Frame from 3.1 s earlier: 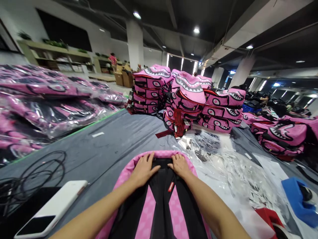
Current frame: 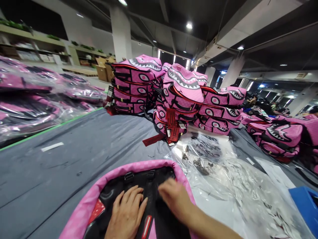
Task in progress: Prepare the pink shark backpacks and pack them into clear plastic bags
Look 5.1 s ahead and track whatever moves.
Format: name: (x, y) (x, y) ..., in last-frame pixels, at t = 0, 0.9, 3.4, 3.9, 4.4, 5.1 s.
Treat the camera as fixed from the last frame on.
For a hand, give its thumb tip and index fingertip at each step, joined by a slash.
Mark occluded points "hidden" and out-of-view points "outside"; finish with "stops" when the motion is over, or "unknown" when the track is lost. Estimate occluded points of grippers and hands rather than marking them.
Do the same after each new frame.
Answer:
left hand: (140, 205)/(145, 198) (141, 194)/(147, 189) outside/(142, 237) unknown
right hand: (159, 198)/(154, 199) (220, 209)/(216, 215) unknown

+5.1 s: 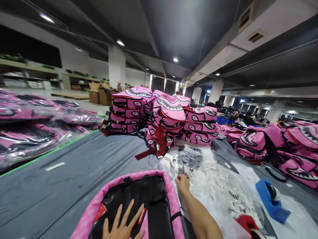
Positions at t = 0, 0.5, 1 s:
clear plastic bag: (199, 193) (201, 189) (182, 191)
left hand: (141, 228)/(141, 206) (140, 223)/(142, 204) (144, 210)/(160, 210)
right hand: (177, 176)/(177, 177) (187, 151)/(189, 158) (160, 205)/(158, 198)

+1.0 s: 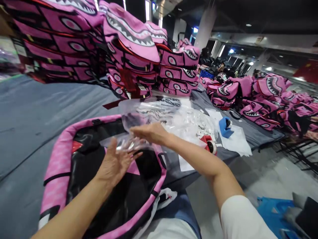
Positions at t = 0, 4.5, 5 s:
pink shark backpack: (107, 173) (107, 173) (110, 156)
clear plastic bag: (157, 126) hidden (109, 161)

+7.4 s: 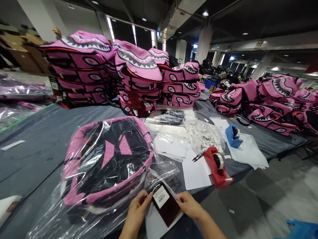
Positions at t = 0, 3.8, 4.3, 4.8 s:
clear plastic bag: (107, 173) (115, 188) (109, 182) (111, 179)
right hand: (169, 205)/(173, 211) (181, 174)/(181, 168) (183, 167)/(184, 173) (179, 162)/(180, 164)

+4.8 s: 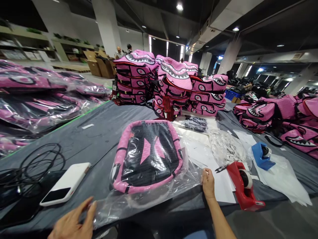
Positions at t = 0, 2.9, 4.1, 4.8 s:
clear plastic bag: (149, 169) (150, 162) stops
left hand: (92, 203)/(91, 200) (153, 180)/(145, 190) (152, 179)/(146, 189) (135, 192)/(132, 192)
right hand: (203, 168)/(202, 172) (249, 208)/(252, 222) (163, 177)/(164, 169) (160, 190)/(167, 176)

